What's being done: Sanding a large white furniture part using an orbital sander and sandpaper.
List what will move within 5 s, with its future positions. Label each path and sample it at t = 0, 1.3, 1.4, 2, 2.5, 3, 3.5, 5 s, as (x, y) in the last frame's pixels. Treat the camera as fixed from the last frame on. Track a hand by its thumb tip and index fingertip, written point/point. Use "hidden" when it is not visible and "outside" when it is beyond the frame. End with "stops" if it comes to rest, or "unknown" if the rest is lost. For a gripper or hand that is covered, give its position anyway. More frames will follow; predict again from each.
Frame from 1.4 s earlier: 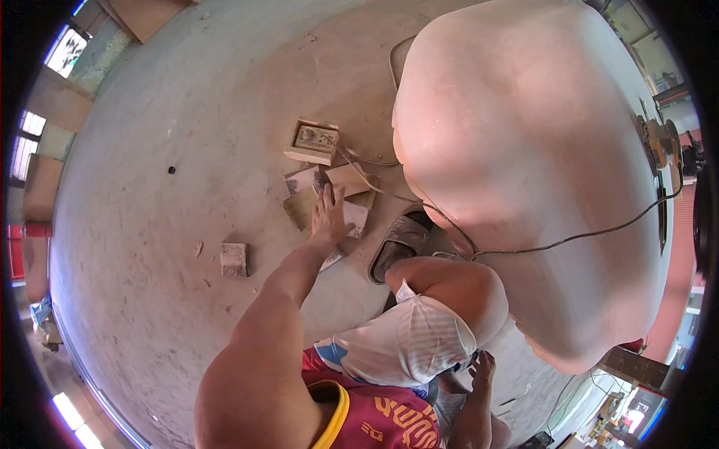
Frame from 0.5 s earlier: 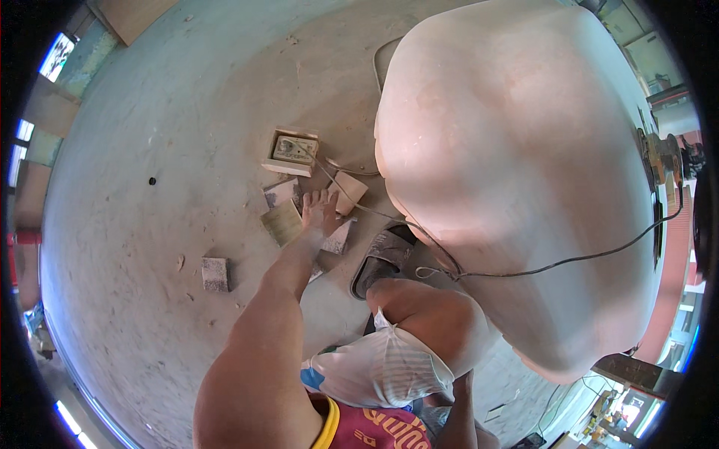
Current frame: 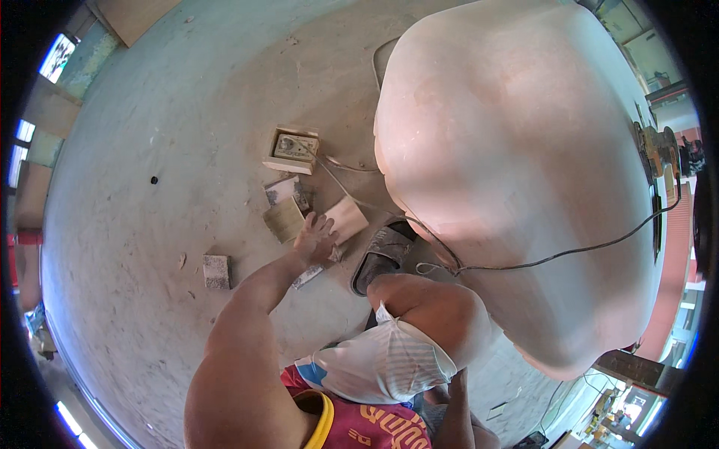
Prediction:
tan-backed used sandpaper piece: (345, 219) (330, 232) (335, 224) (350, 214) (372, 190) (372, 190) (372, 190) hidden
olive used sandpaper piece: (283, 220) (283, 220) (283, 220) (283, 220) (283, 220) (317, 224) (344, 206) hidden
pale worn sandpaper piece: (282, 191) (282, 191) (282, 191) (282, 191) (282, 191) (297, 194) (314, 196) hidden
left hand: (329, 250)/(333, 233) (322, 247)/(318, 230) (326, 238)/(320, 221) (344, 225)/(344, 221) (325, 207)/(296, 193) (308, 205)/(277, 210) (320, 206)/(284, 209) (238, 271)/(206, 265)
right hand: (449, 360)/(447, 360) (443, 356)/(444, 352) (446, 351)/(442, 355) (447, 352)/(444, 354) (448, 348)/(444, 350) (449, 343)/(446, 345) (449, 339)/(446, 340) (455, 323)/(452, 323)

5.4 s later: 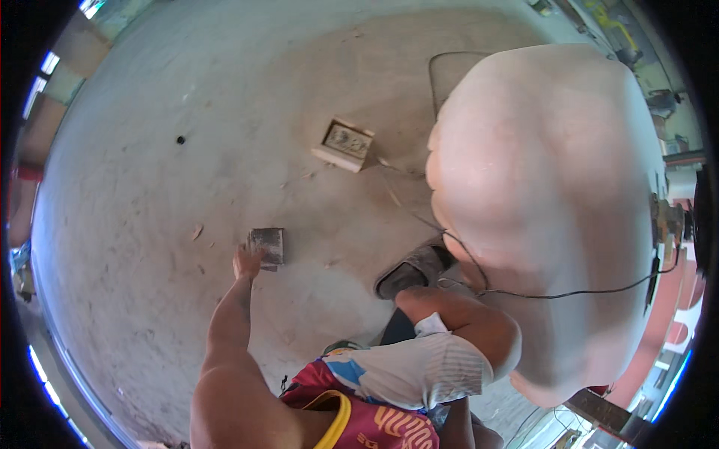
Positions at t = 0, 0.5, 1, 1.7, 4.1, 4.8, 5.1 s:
black sandpaper sheet: hidden hidden hidden hidden (674, 342) (661, 280) hidden
grey worn sandpaper square: (267, 247) (414, 205) (410, 201) hidden hidden hidden hidden
left hand: (265, 249)/(245, 245) (414, 218)/(403, 205) (409, 209)/(395, 203) (422, 222)/(425, 213) (608, 290)/(607, 282) (605, 299)/(602, 294) (598, 281)/(596, 271)
right hand: (462, 338)/(459, 337) (449, 346)/(446, 345) (437, 351)/(433, 350) (428, 358)/(424, 356) unknown

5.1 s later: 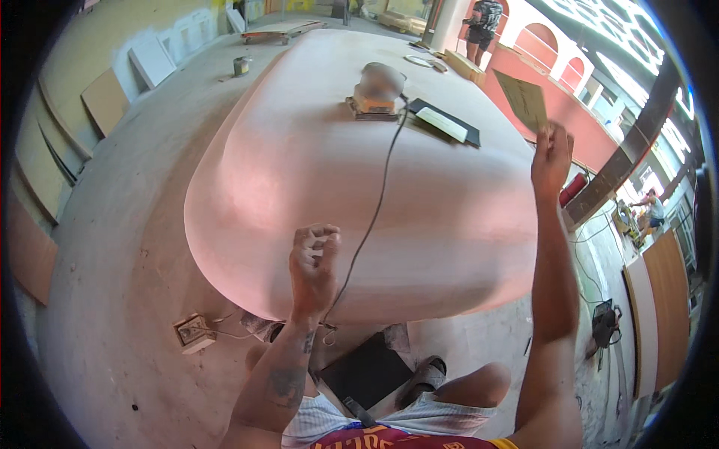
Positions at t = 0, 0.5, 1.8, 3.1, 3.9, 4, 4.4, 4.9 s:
orange and grey orbital sander: (376, 93) (374, 94) (295, 261) (299, 300) (315, 301) stops
black sandpaper sheet: (521, 101) (453, 264) (392, 224) (400, 216) (376, 212) stops
left hand: (334, 238)/(331, 233) (394, 85)/(349, 71) (306, 296)/(249, 255) (305, 326)/(262, 295) (321, 326)/(278, 292) stops
right hand: (542, 134)/(544, 127) (474, 271)/(472, 263) (421, 237)/(443, 217) (418, 234)/(415, 232) (383, 237)/(400, 231) stops

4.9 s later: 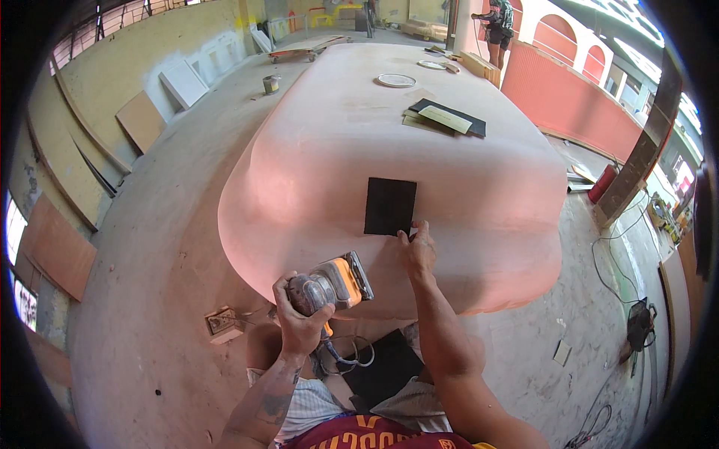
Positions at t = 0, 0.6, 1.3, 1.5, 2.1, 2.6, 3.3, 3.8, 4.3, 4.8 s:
orange and grey orbital sander: (329, 287) (332, 279) (413, 300) (428, 314) (400, 362) (383, 378) (383, 366) (403, 342) (460, 310) (438, 316)
left hand: (330, 307)/(295, 274) (336, 300)/(300, 269) (406, 373)/(414, 344) (392, 345)/(387, 303) (367, 380)/(363, 344) (354, 398)/(331, 372) (346, 375)/(341, 346) (395, 323)/(373, 310) (406, 306)/(398, 295) (389, 302)/(423, 293)
right hand: (401, 232)/(415, 226) (385, 244)/(397, 230) (455, 328)/(428, 288) (486, 326)/(430, 307) (444, 335)/(394, 340) (415, 344)/(381, 361) (414, 334)/(391, 368) (448, 322)/(407, 332) (510, 342)/(475, 297) (455, 373)/(454, 304)

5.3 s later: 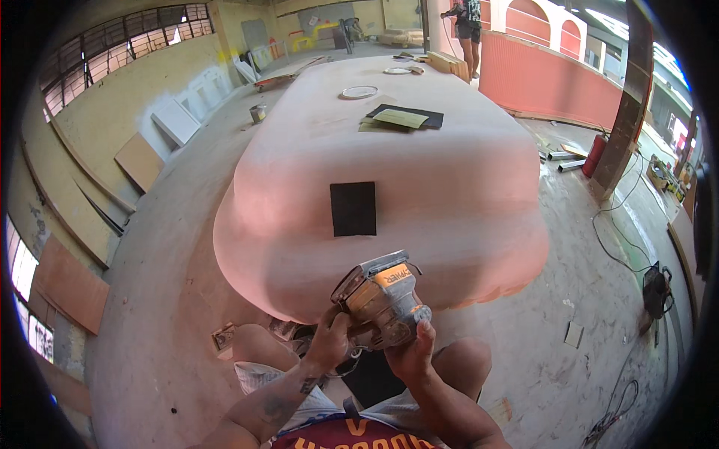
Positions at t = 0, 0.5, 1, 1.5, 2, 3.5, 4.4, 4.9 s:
orange and grey orbital sander: (380, 301) (382, 312) (378, 323) (404, 319) (399, 323) (392, 337) (369, 335) (352, 310)
torn olive sandpaper strip: hidden hidden (334, 315) (299, 283) (289, 311) hidden hidden hidden
left hand: (346, 314)/(356, 300) (342, 300)/(352, 286) (321, 298)/(323, 307) (291, 279)/(291, 283) (277, 318)/(283, 318) (368, 331)/(385, 288) (213, 349)/(201, 334) (331, 317)/(336, 301)
right hand: (421, 325)/(399, 286) (439, 307)/(386, 299) (440, 312)/(381, 310) (455, 309)/(400, 297) (464, 322)/(407, 306) (440, 309)/(384, 312) (433, 318)/(381, 320) (380, 311)/(372, 304)

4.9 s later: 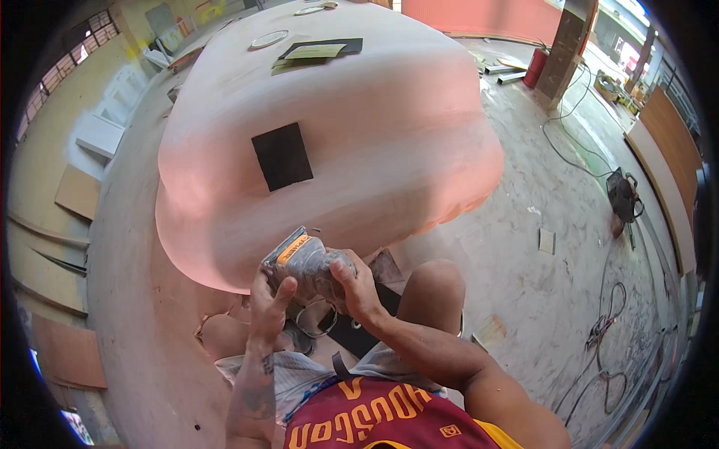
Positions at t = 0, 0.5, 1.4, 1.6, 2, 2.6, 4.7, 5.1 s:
orange and grey orbital sander: (306, 267) (304, 336) (302, 327) (284, 263) (276, 202) (283, 222) (283, 233) (286, 234)
black sandpaper sheet: (282, 156) (282, 156) (309, 182) (345, 142) (309, 134) (266, 179) (265, 191) (262, 180)
left hand: (284, 282)/(287, 261) (269, 318)/(304, 313) (294, 327)/(277, 295) (279, 262)/(262, 242) (271, 193)/(255, 184) (279, 224)/(264, 195) (249, 219)/(247, 219) (255, 216)/(252, 217)
right hand: (334, 260)/(326, 254) (322, 255)/(325, 241) (337, 199)/(333, 195) (371, 174)/(361, 160) (330, 174)/(321, 148) (289, 182)/(289, 177) (295, 197)/(302, 193) (297, 197)/(303, 193)

